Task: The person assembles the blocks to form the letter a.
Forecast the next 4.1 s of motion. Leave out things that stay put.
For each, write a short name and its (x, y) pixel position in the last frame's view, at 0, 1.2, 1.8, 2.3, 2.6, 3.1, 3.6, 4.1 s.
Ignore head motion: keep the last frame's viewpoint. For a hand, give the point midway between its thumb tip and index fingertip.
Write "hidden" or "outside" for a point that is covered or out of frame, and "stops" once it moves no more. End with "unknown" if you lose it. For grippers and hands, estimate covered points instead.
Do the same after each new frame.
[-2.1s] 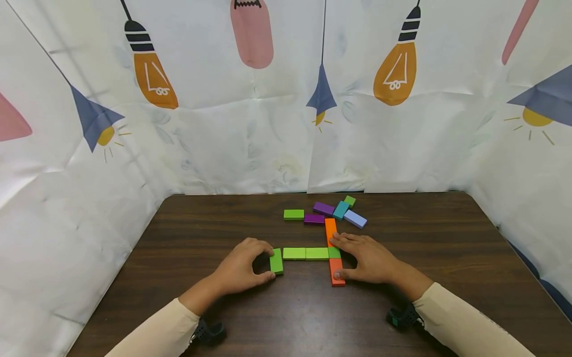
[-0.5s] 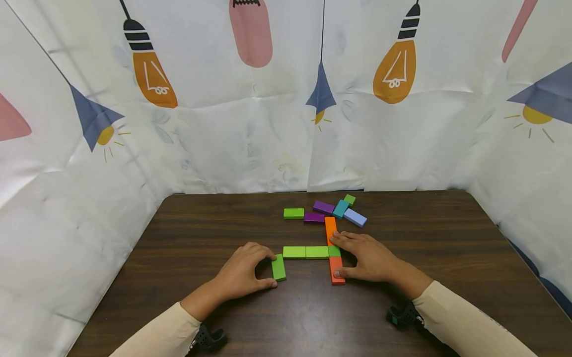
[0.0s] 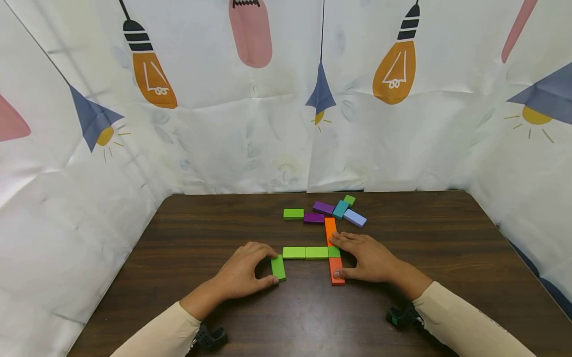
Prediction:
violet rectangular block: (324, 207) (324, 207) (324, 207) (326, 208) (316, 202) (295, 199) (272, 202) (269, 207)
left hand: (269, 270) (287, 232) (311, 221) (319, 219) (312, 214) (289, 208) (264, 208) (260, 213)

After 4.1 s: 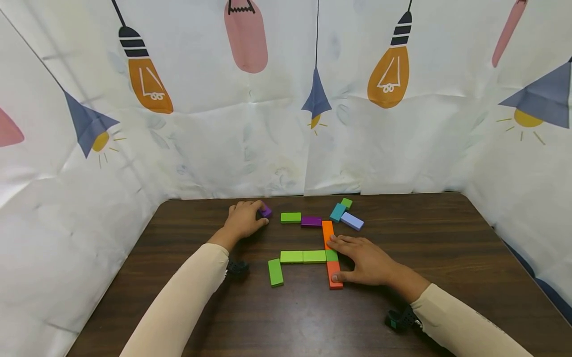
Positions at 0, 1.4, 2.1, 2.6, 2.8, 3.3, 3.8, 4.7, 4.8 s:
violet rectangular block: (265, 210) (272, 240) (277, 268) (281, 285) (282, 289) (284, 303) (290, 303) (291, 297) (291, 297)
left hand: (257, 216) (259, 250) (265, 280) (269, 297) (271, 301) (275, 315) (272, 305) (271, 300) (272, 300)

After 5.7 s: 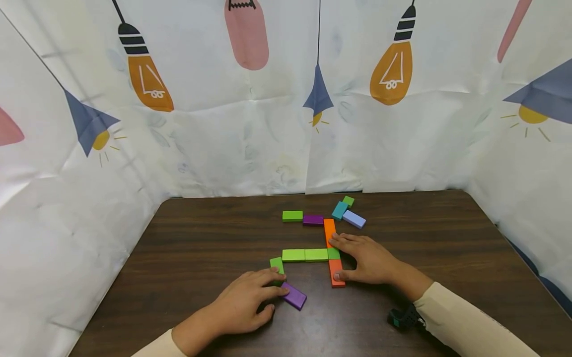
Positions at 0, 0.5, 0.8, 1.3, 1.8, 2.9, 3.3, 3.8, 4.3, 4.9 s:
light blue rectangular block: (354, 219) (354, 219) (354, 219) (353, 220) (354, 220) (340, 242) (332, 257) (323, 284) (320, 296) (320, 298)
right hand: (324, 259) (324, 254) (336, 233) (353, 223) (354, 226) (340, 251) (332, 264) (322, 288) (320, 301) (319, 303)

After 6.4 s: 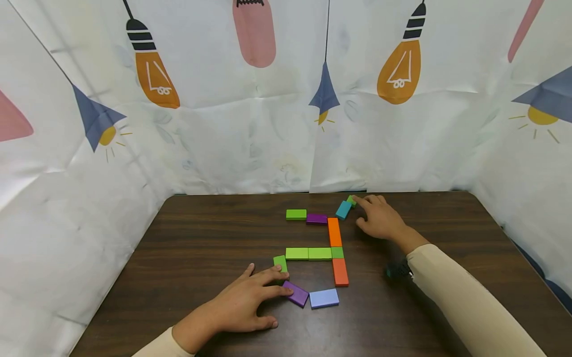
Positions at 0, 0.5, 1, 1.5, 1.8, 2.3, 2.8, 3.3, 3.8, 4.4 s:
small green square block: (351, 199) (355, 201) (363, 207) (367, 214) (371, 221) (366, 244) (357, 268) (351, 288) (349, 295) (346, 295)
right hand: (349, 208) (354, 207) (360, 212) (366, 219) (369, 226) (364, 252) (356, 277) (348, 299) (345, 307) (343, 308)

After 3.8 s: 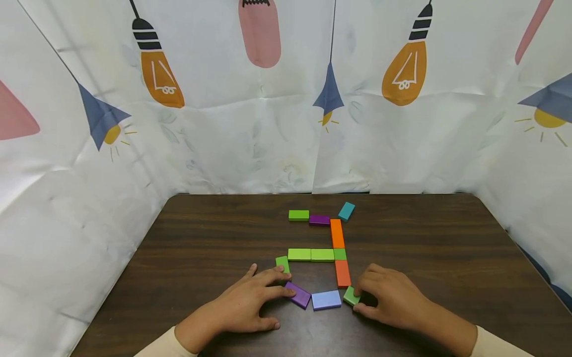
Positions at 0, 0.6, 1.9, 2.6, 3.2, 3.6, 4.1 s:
teal rectangular block: (346, 211) (346, 211) (346, 211) (347, 211) (351, 213) (357, 218) (362, 224)
right hand: (348, 309) (345, 310) (348, 226) (346, 220) (349, 220) (352, 224) (357, 230)

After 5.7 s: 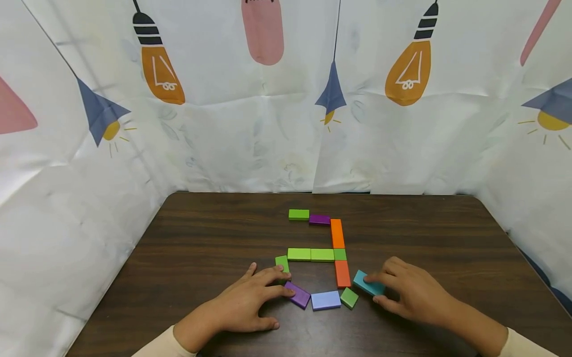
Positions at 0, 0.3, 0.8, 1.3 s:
teal rectangular block: (369, 285) (369, 296) (372, 309) hidden
right hand: (362, 295) (363, 309) (366, 323) unknown

